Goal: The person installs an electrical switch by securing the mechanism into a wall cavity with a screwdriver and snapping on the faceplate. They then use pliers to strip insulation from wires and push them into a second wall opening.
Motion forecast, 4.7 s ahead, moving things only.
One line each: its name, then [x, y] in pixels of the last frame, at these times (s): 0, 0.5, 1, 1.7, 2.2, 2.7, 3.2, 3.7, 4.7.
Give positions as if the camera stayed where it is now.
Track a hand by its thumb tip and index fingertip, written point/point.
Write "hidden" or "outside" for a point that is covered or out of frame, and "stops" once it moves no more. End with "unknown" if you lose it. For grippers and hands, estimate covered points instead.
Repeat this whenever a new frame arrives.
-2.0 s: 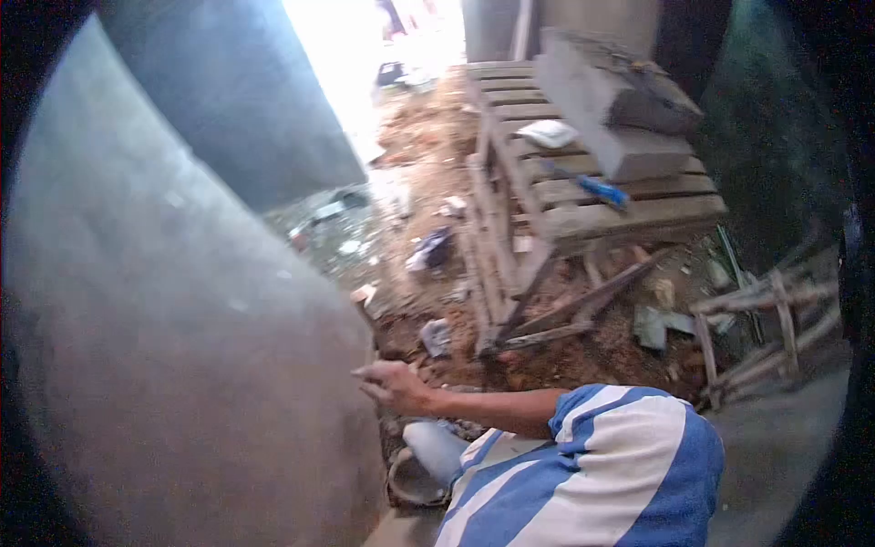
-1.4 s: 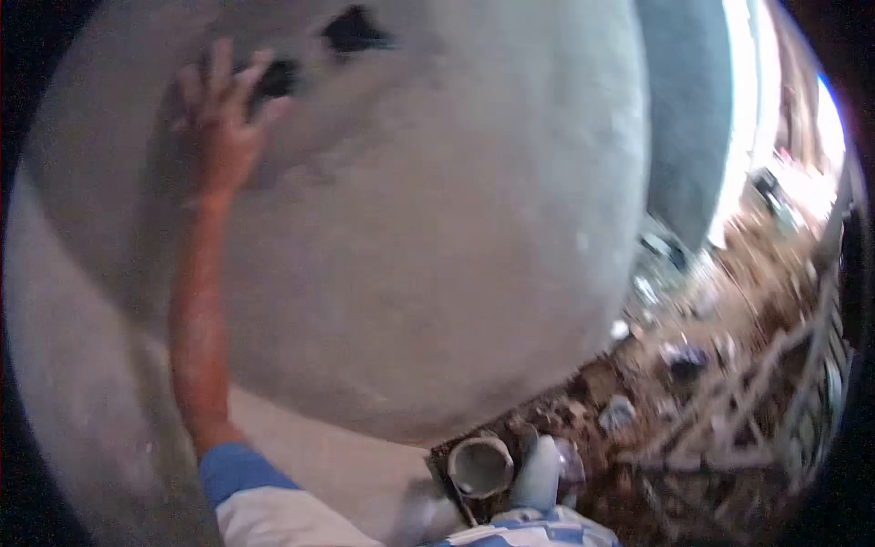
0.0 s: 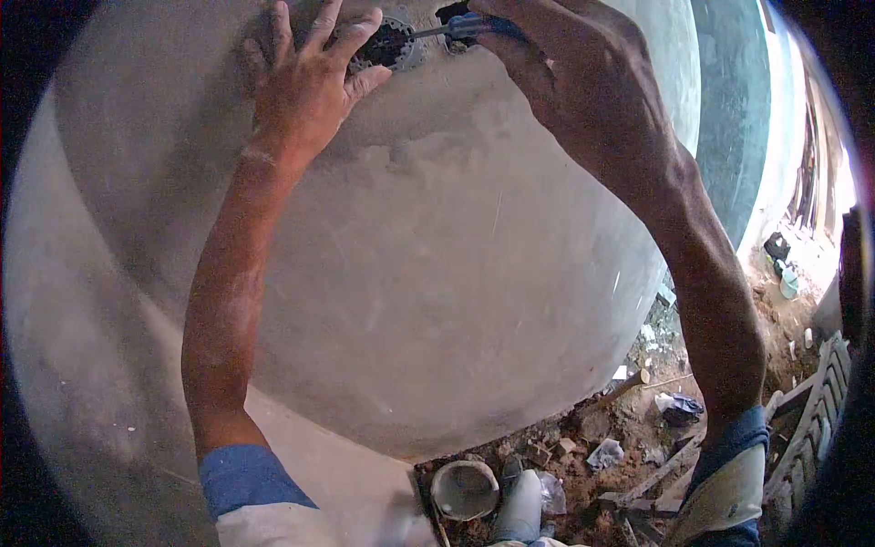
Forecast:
blue-handled screwdriver: [462, 26] [450, 22] [433, 32] hidden hidden hidden hidden hidden hidden
right hand: [490, 37]/[496, 24] [488, 31]/[477, 23] [466, 46]/[443, 44] [430, 18]/outside [415, 18]/outside [429, 18]/outside [434, 30]/[429, 15] [393, 2]/outside [417, 10]/[415, 5]

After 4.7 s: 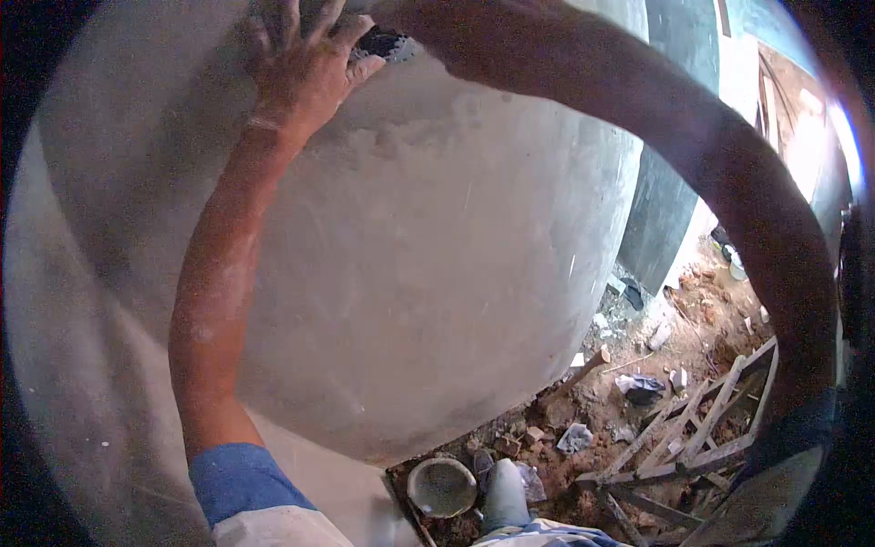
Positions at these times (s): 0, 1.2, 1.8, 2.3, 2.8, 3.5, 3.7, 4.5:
blue-handled screwdriver: hidden [411, 31] [399, 34] hidden hidden hidden hidden [337, 37]
left hand: [371, 60]/[359, 10] [360, 64]/[353, 10] [362, 64]/[342, 18] [348, 68]/[337, 13] [337, 72]/[328, 20] [353, 65]/[341, 7] [360, 61]/[345, 1] unknown
right hand: [425, 23]/[420, 18] [421, 34]/[423, 31] [410, 42]/[413, 37] [384, 48]/[394, 51] [361, 28]/[366, 20] [362, 35]/[361, 28] [327, 30]/[317, 24] [357, 29]/[352, 8]

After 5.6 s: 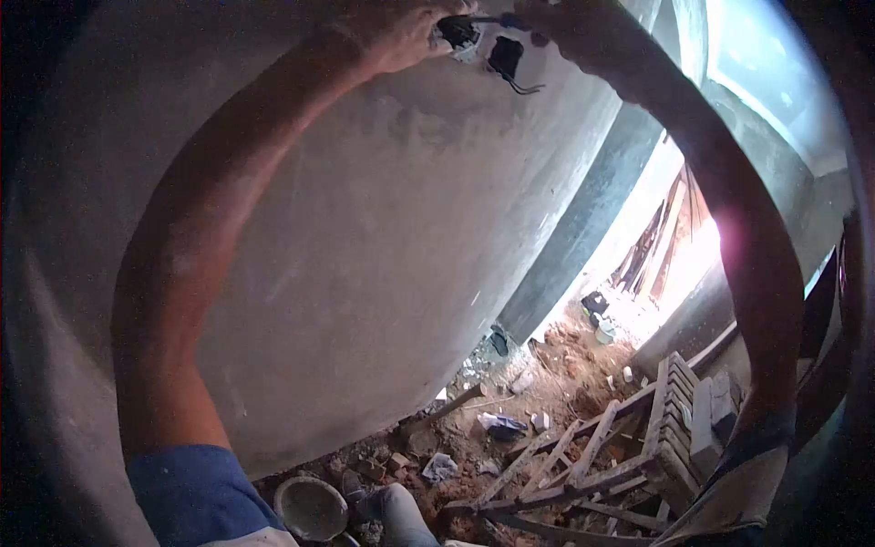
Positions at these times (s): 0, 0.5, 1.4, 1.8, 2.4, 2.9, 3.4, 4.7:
blue-handled screwdriver: [503, 21] [488, 20] hidden hidden [510, 347] [545, 203] [557, 81] [511, 72]
left hand: [455, 45]/outside [457, 45]/outside [453, 40]/outside [458, 41]/outside [436, 19]/outside [449, 38]/outside [442, 45]/outside [484, 54]/[479, 55]
right hand: [517, 24]/[516, 22] [510, 45]/[505, 18] [491, 16]/[487, 12] [515, 21]/[521, 14] [512, 360]/[509, 354] [551, 215]/[554, 201] [562, 96]/[565, 85] [527, 94]/[537, 79]

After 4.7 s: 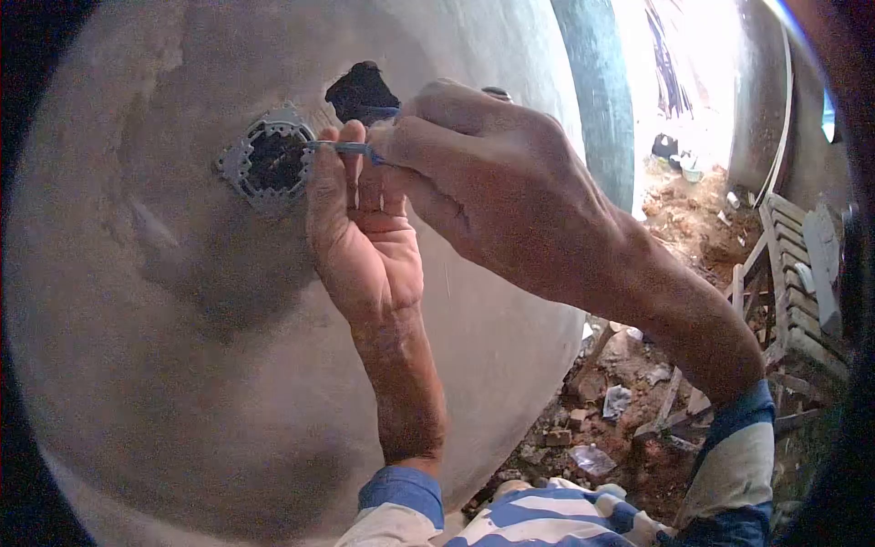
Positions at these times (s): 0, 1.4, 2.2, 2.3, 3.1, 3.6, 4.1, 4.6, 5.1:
blue-handled screwdriver: [369, 150] [336, 144] [314, 152] [324, 153] [298, 156] [319, 139] [314, 142] [331, 122] [309, 129]
left hand: [324, 161]/[330, 139] [315, 167]/[322, 140] [304, 179]/[314, 140] [304, 183]/[314, 141] [291, 191]/[304, 150] [307, 162]/[321, 127] [299, 162]/[317, 123] [297, 167]/[304, 122] [298, 154]/[302, 111]
right hand: [407, 177]/[396, 151] [387, 183]/[339, 161] [380, 170]/[346, 160] [384, 170]/[351, 160] [364, 175]/[333, 162] [374, 173]/[346, 157] [354, 167]/[326, 150] [323, 161]/[301, 144] [319, 149]/[307, 132]

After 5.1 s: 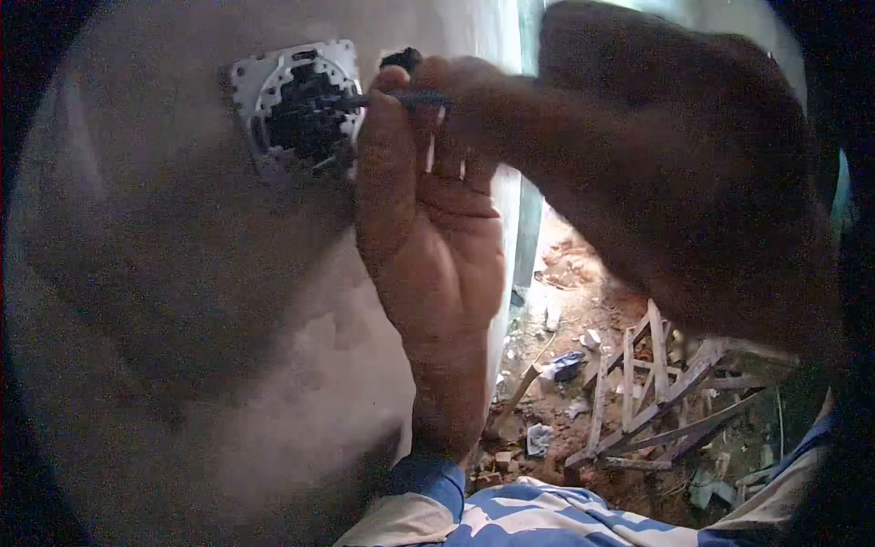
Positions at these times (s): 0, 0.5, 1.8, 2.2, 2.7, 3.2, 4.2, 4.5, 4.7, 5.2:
blue-handled screwdriver: [424, 100] [384, 84] [613, 224] [562, 242] [558, 247] [547, 340] [568, 151] [535, 162] [591, 205] hidden
left hand: [365, 133]/[387, 78] [346, 112]/[362, 70] [413, 181]/[386, 26] [358, 160]/[331, 70] unknown
right hand: [472, 129]/[443, 100] [463, 118]/[430, 94] [537, 226]/[526, 246] [511, 259]/[510, 273] [518, 268]/[516, 278] [526, 350]/[526, 358] [539, 121]/[479, 127] [487, 136]/[442, 130] [538, 166]/[489, 174] [653, 413]/[651, 414]

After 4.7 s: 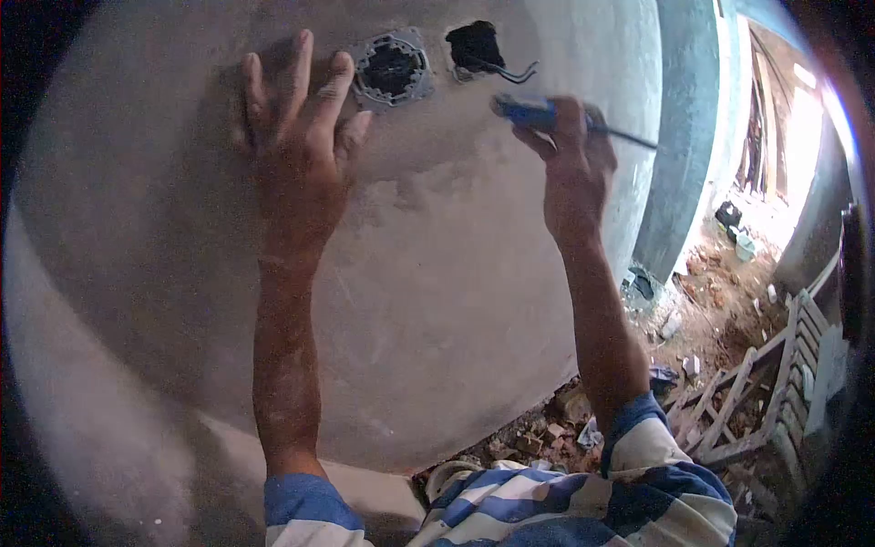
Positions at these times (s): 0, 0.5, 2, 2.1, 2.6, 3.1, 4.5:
blue-handled screwdriver: [567, 122] hidden [804, 415] [810, 412] [801, 423] stops
white switch faceplate: hidden [810, 378] [798, 348] [790, 331] [633, 368] [521, 347] [421, 62]
left hand: [363, 110]/[349, 60] [595, 336]/[591, 352] [777, 346]/[778, 344] [770, 335]/[767, 331] [621, 377]/[616, 382] [514, 358]/[499, 351] [417, 64]/[335, 42]
right hand: [567, 101]/[541, 106] [677, 449]/[675, 449] [795, 420]/[800, 408] [787, 408]/[791, 396] [637, 362]/[639, 355] [534, 349]/[537, 334] [453, 57]/[452, 45]

